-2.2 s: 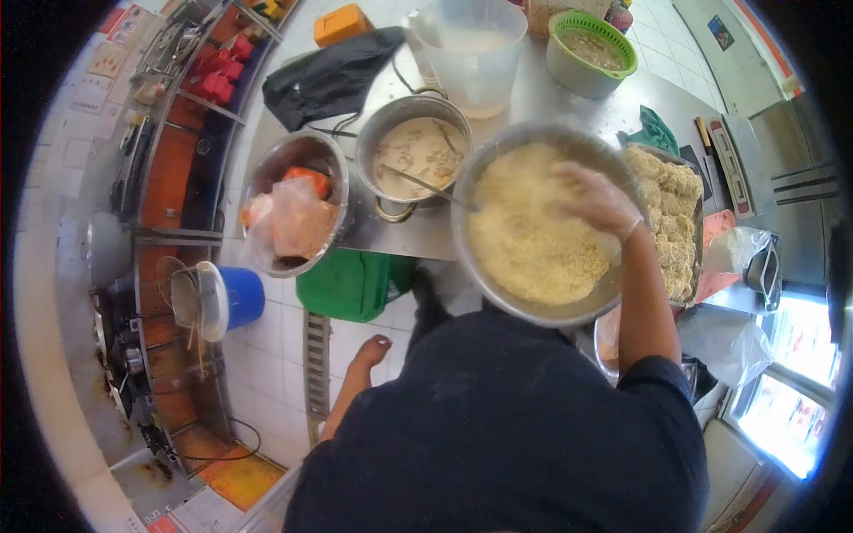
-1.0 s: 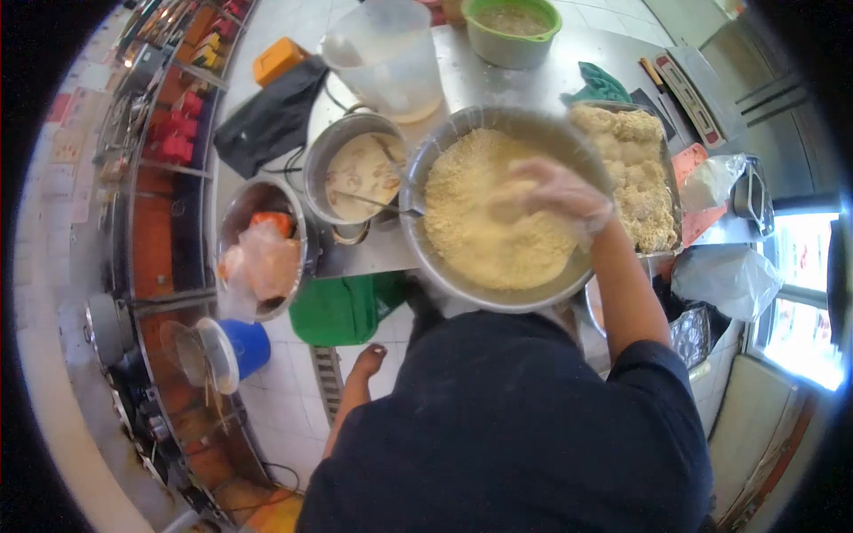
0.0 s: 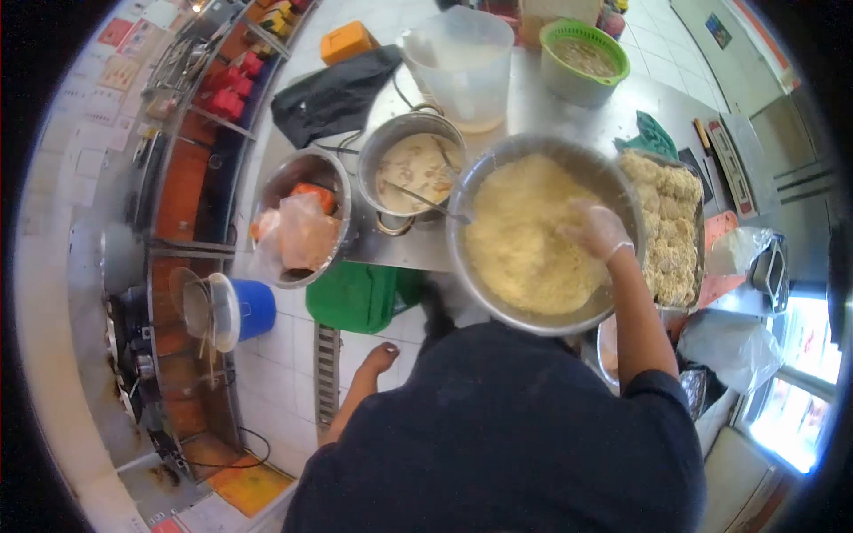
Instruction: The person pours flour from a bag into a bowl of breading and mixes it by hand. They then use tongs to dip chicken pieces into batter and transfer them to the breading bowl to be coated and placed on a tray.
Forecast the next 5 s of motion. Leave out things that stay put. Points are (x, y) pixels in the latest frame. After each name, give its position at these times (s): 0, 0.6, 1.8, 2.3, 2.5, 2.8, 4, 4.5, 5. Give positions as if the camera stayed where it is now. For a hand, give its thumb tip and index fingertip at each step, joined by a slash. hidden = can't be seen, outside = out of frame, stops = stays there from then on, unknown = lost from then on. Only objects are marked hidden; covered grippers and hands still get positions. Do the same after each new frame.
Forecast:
left hand: (400, 348)/(395, 345) (409, 323)/(409, 322) (433, 360)/(434, 353) (411, 374)/(407, 367) (389, 378)/(390, 374) (424, 379)/(424, 376) (509, 408)/(511, 403) (434, 387)/(433, 380) (398, 409)/(390, 393)
right hand: (563, 220)/(570, 199) (524, 231)/(528, 225) (571, 440)/(575, 426) (533, 443)/(550, 438) (540, 433)/(553, 427) (576, 437)/(587, 435) (601, 425)/(602, 425) (569, 428)/(571, 429) (552, 408)/(555, 410)

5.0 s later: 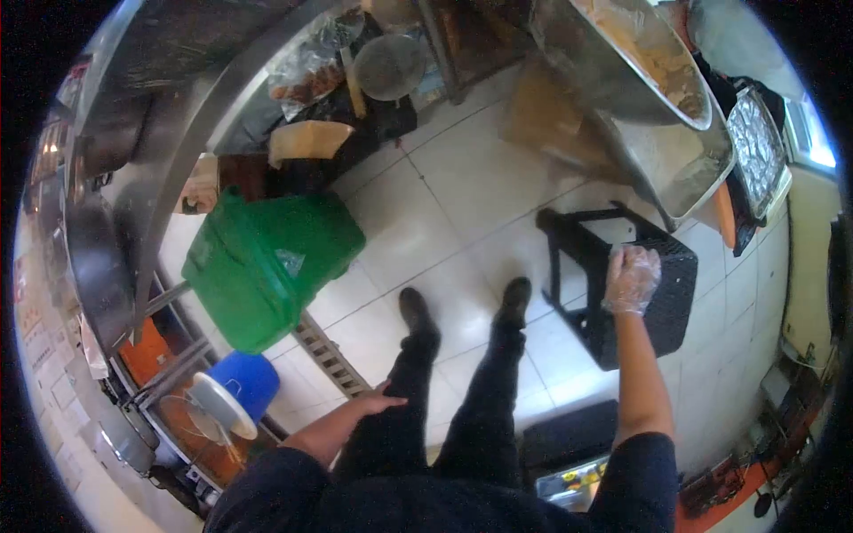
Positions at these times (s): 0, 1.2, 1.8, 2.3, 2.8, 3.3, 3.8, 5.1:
right hand: (621, 249)/(627, 249) (624, 248)/(627, 245) (633, 245)/(633, 243) (619, 236)/(633, 228) unknown

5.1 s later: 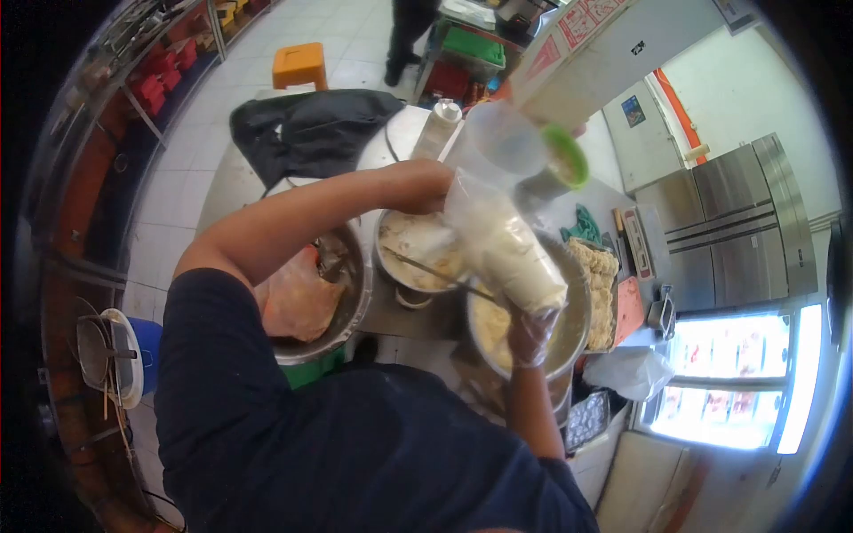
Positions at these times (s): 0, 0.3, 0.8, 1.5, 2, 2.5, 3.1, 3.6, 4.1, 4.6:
clear plastic bag of flour: (508, 248) (524, 248) (544, 236) (571, 248) (578, 282) (657, 328) (651, 308) (645, 313) stops
metal tongs: (437, 274) (437, 274) (437, 274) (437, 274) (437, 274) (437, 274) (437, 274) (437, 274) (457, 254) (441, 257)
left hand: (449, 201)/(455, 199) (465, 187)/(466, 185) (551, 157)/(551, 156) (591, 209)/(596, 206) (608, 236)/(624, 232) (514, 315)/(527, 275) (475, 377)/(472, 358) (350, 388)/(348, 381) (258, 428)/(251, 428) (284, 383)/(281, 375)
right hand: (513, 294)/(526, 279) (515, 289)/(530, 266) (546, 285)/(520, 247) (502, 273)/(515, 247) (585, 283)/(602, 273) (671, 334)/(677, 327) (653, 302)/(657, 300) (507, 293)/(516, 255) (508, 271)/(507, 264) (485, 276)/(485, 269)

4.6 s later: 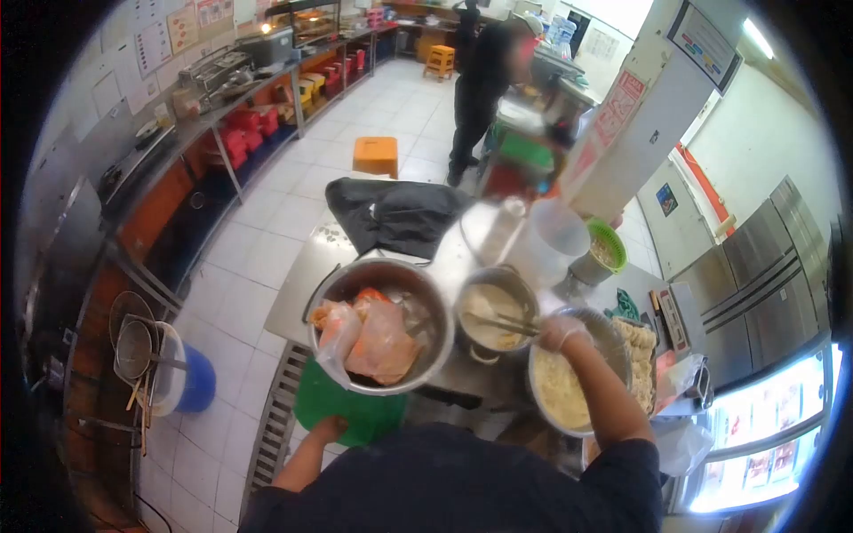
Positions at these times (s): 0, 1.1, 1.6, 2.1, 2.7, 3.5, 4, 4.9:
metal tongs: (508, 324) (506, 318) (513, 325) (516, 327) (523, 318) (513, 305) (527, 316) (527, 313)
left hand: (346, 426)/(343, 418) (335, 435)/(331, 429) (331, 430)/(329, 426) (333, 431)/(331, 429) (341, 420)/(341, 415) (339, 436)/(335, 431) (330, 439)/(326, 433) (327, 452)/(325, 451)
right hand: (546, 332)/(545, 328) (541, 321)/(541, 320) (551, 321)/(552, 320) (544, 326)/(552, 315) (562, 327)/(563, 324) (541, 315)/(543, 311) (563, 309)/(564, 303) (563, 305)/(561, 300)

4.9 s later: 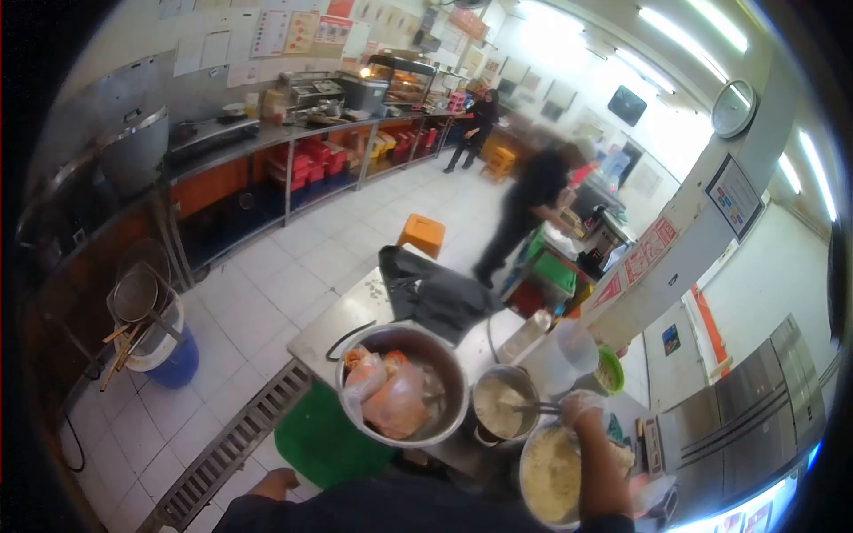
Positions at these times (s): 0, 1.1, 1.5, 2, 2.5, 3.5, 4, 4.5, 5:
metal tongs: (536, 408) (523, 418) (514, 414) (531, 432) stops
translucent plastic pitcher: (561, 357) (561, 357) (561, 357) (561, 357) (568, 360) (563, 372) (559, 377) (559, 381) (562, 374)
left hand: (297, 481)/(293, 480) (320, 479)/(311, 476) (347, 491)/(340, 487) outside (357, 519)/(348, 516) (361, 524)/(351, 522) (377, 531)/(368, 528) (368, 527)/(357, 524) (369, 530)/(359, 527)
right hand: (568, 406)/(567, 402) (562, 407)/(562, 408) (556, 412)/(557, 406) (571, 398)/(573, 392) (592, 369)/(590, 368) (592, 346)/(598, 352) (584, 354)/(582, 350) (579, 355)/(583, 354) (593, 348)/(598, 354)

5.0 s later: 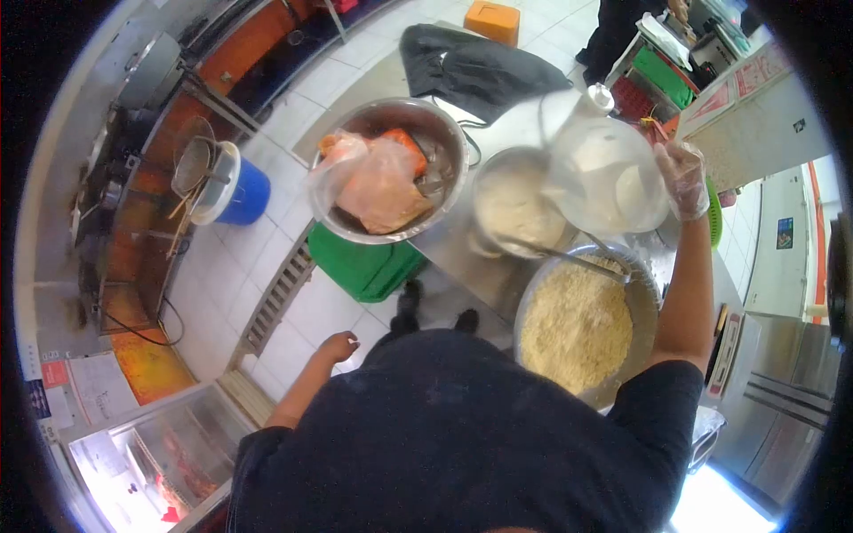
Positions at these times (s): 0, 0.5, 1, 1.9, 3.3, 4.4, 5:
metal tongs: (569, 259) (569, 259) (569, 259) (536, 214) (535, 206) (558, 222) (531, 209)
translucent plastic pitcher: (608, 176) (632, 184) stops
left hand: (359, 341)/(354, 337) (356, 338)/(351, 334) (343, 306)/(340, 302) (323, 275)/(322, 270) (323, 281)/(322, 277) (321, 284)/(320, 282) (325, 287)/(324, 284)
right hand: (658, 144)/(668, 158) (694, 201)/(686, 197) (575, 256)/(590, 227) (561, 216)/(563, 208) (563, 214)/(569, 214) (588, 249)/(600, 240) (558, 224)/(562, 211)

